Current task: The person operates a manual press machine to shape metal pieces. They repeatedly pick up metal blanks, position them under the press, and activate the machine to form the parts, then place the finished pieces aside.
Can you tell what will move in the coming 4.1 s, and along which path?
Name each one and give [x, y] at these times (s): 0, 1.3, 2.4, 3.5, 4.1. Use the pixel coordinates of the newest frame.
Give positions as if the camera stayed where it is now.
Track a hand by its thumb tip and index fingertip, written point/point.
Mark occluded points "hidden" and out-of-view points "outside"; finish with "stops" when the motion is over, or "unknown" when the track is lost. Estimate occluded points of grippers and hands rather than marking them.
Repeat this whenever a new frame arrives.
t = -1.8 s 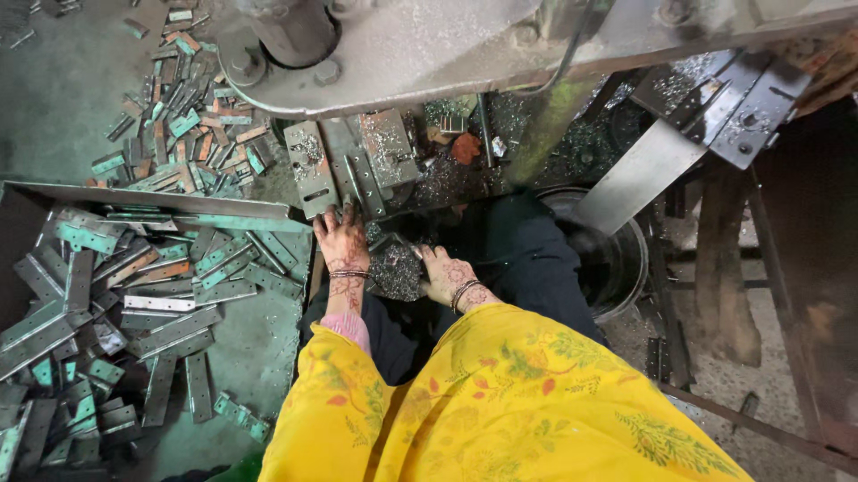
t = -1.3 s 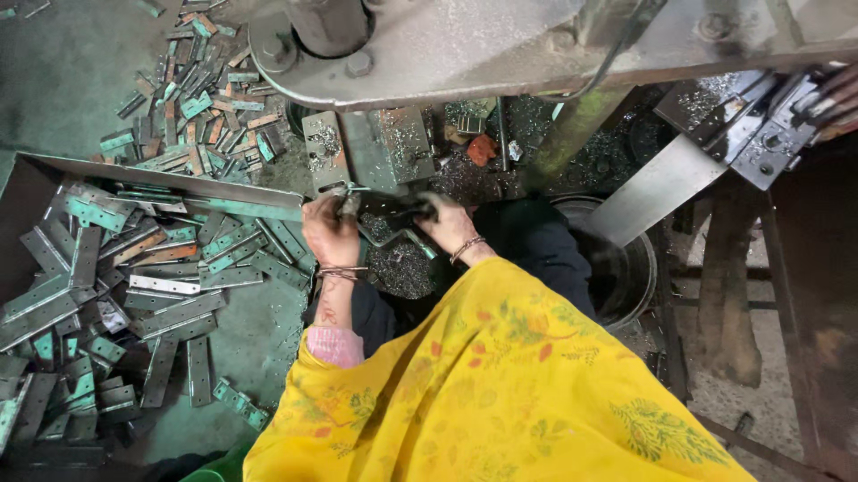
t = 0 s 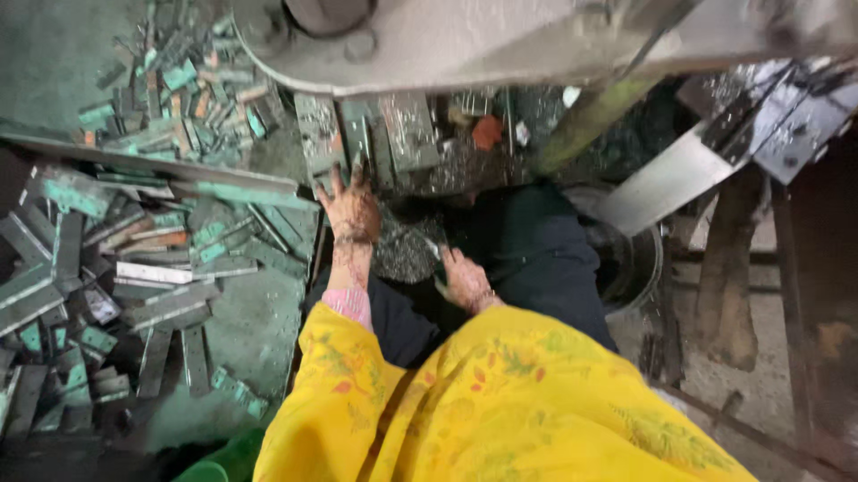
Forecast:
steel hinge: [366, 150] [359, 139] [359, 133] hidden hidden
steel hinge: [279, 262] [279, 262] [279, 262] [256, 252] [253, 249]
left hand: [366, 196]/[365, 172] [357, 167]/[361, 140] [357, 169]/[357, 139] [296, 249]/[266, 247] [282, 273]/[268, 259]

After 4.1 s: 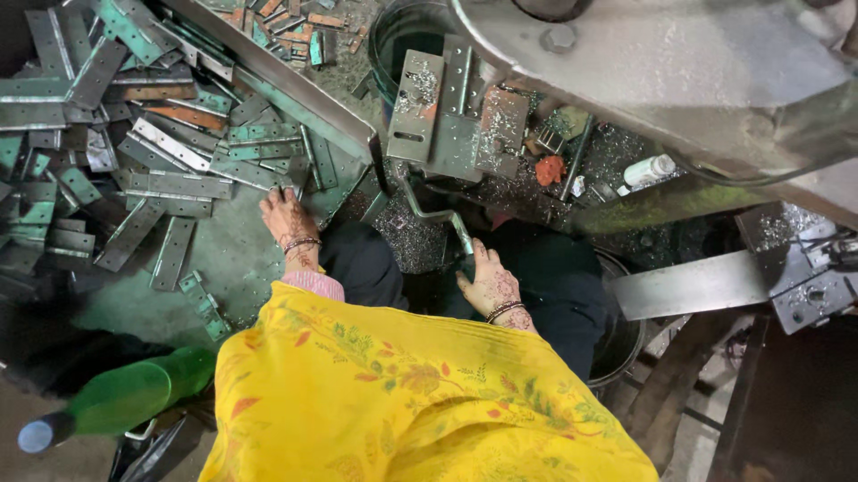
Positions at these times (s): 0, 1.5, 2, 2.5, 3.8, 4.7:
bent metal crank handle: [449, 216] [454, 218] [451, 220] [452, 237] [453, 233] [445, 245]
steel hinge: [294, 177] [450, 144] [449, 126] [454, 126] [451, 109] [440, 113]
left hand: [298, 211]/[290, 192] [437, 187]/[448, 158] [430, 181]/[440, 170] [438, 168]/[453, 151] [432, 137]/[443, 119] [426, 126]/[438, 103]
right hand: [459, 276]/[476, 238] [451, 276]/[470, 236] [451, 277]/[470, 237] [450, 281]/[470, 247] [447, 285]/[467, 249] [438, 292]/[457, 261]

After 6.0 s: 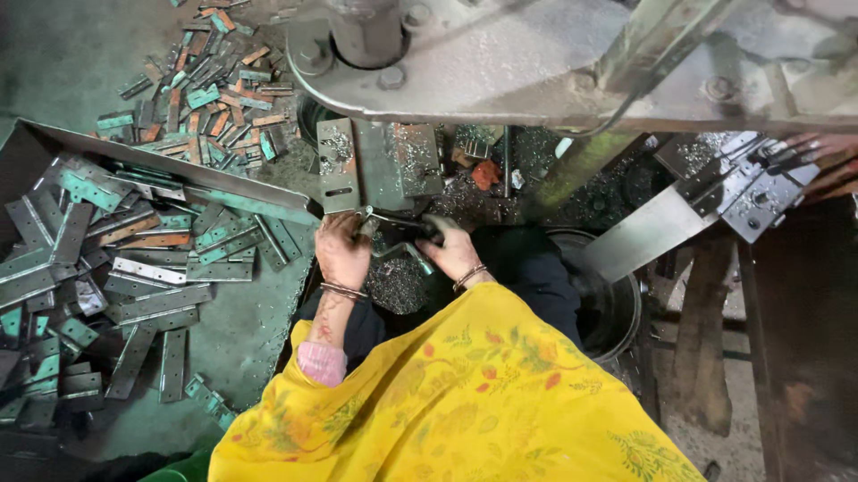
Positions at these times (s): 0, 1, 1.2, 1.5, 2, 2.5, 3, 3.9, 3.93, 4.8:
bent metal crank handle: [405, 248] [408, 252] [414, 258] [417, 266] [419, 275] [418, 257] [415, 261] [420, 250] [419, 250] [413, 252]
steel hinge: [395, 224] [377, 182] [380, 180] [381, 182] [378, 178] [380, 165] [376, 164] [301, 207] [292, 212] [225, 229]
steel hinge: [277, 238] [277, 238] [277, 238] [277, 238] [277, 238] [277, 238] [277, 238] hidden hidden [287, 278]
left hand: [365, 229]/[363, 217] [380, 225]/[380, 205] [384, 223]/[380, 203] [382, 223]/[380, 202] [381, 211]/[381, 195] [379, 201]/[381, 180] [379, 201]/[375, 176] [323, 224]/[306, 207] [314, 230]/[295, 214] [285, 302]/[247, 294]
right hand: [421, 245]/[424, 220] [424, 297]/[429, 255] [429, 309]/[439, 272] [430, 312]/[441, 276] [432, 316]/[439, 279] [432, 310]/[438, 270] [432, 313]/[438, 271] [440, 305]/[447, 264] [440, 304]/[447, 263] [433, 302]/[440, 263]

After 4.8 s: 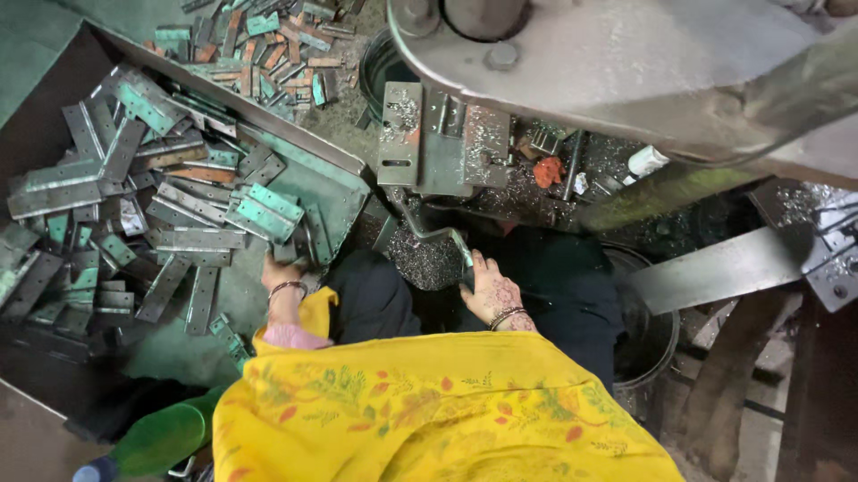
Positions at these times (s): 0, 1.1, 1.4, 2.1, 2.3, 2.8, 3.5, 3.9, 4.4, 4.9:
bent metal crank handle: [449, 233] [452, 233] [449, 235] [451, 240] [453, 243] [451, 234] [455, 237] [462, 245] [453, 243] [461, 252]
steel hinge: [315, 236] [437, 167] [435, 157] [435, 152] [436, 148] [433, 142] [437, 136] stops
left hand: [308, 257]/[271, 243] [420, 210]/[404, 185] [423, 205]/[425, 187] [421, 197]/[423, 179] [424, 183]/[424, 171] [420, 187]/[423, 170] [419, 177]/[426, 157] [421, 165]/[429, 142] [420, 154]/[426, 134] [421, 151]/[428, 125]

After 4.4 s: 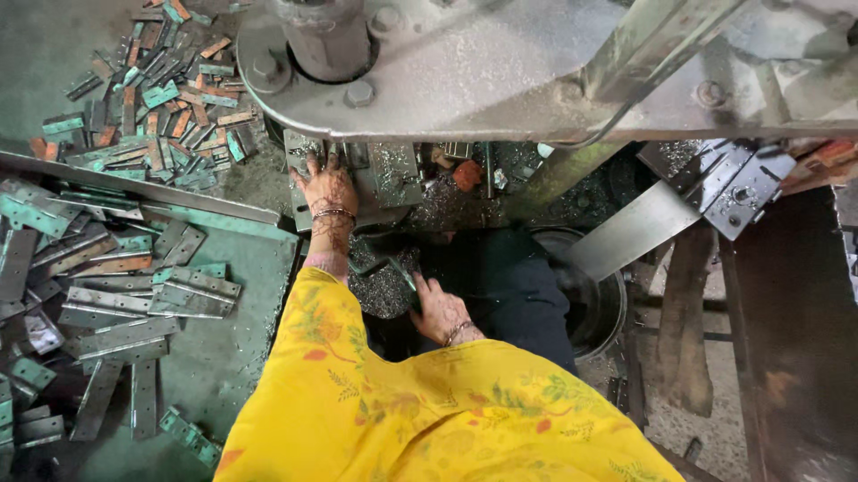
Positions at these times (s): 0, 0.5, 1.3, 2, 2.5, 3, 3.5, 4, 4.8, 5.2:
steel hinge: [349, 158] [347, 157] [356, 201] [375, 187] [357, 185] [359, 177] [357, 179] [356, 176] [358, 186] [354, 164]
left hand: [344, 182]/[346, 161] [344, 179]/[346, 152] [351, 240]/[351, 222] [328, 208]/[317, 190] [356, 238]/[355, 208] [359, 226]/[357, 205] [355, 222]/[354, 201] [358, 223]/[353, 199] [372, 230]/[360, 203] [358, 202]/[350, 177]
right hand: [413, 314]/[419, 274] [417, 318]/[423, 278] [409, 312]/[415, 272] [413, 207]/[418, 186] [389, 258]/[375, 225] [418, 315]/[425, 274] stops

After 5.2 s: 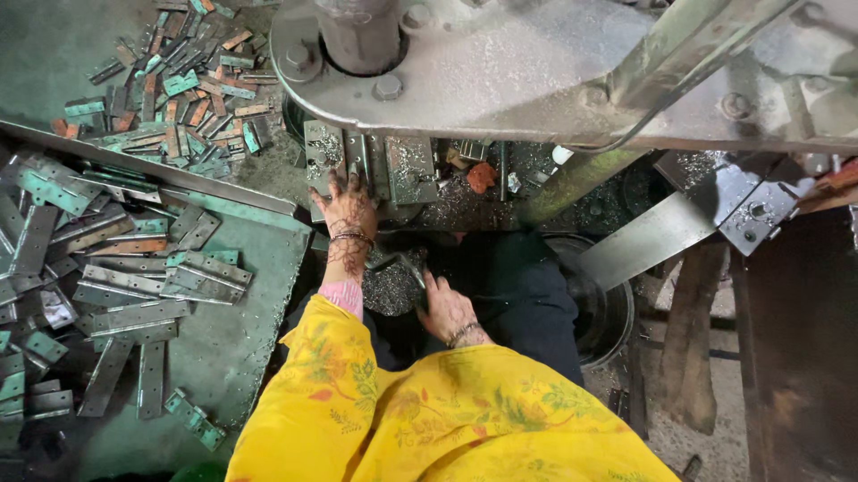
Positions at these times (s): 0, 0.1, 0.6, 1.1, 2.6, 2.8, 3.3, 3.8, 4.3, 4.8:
steel hinge: [367, 166] [365, 163] [370, 161] [368, 159] [225, 264] [225, 264] hidden hidden hidden hidden
steel hinge: hidden hidden hidden hidden [202, 286] [214, 284] [225, 286] [366, 183] [368, 180] [366, 175]
left hand: [369, 202]/[363, 178] [368, 201]/[363, 177] [369, 194]/[368, 174] [372, 194]/[367, 168] [248, 289]/[217, 297] [243, 294]/[209, 302] [252, 300]/[210, 298] [359, 227]/[333, 205] [367, 231]/[370, 212] [376, 223]/[367, 207]

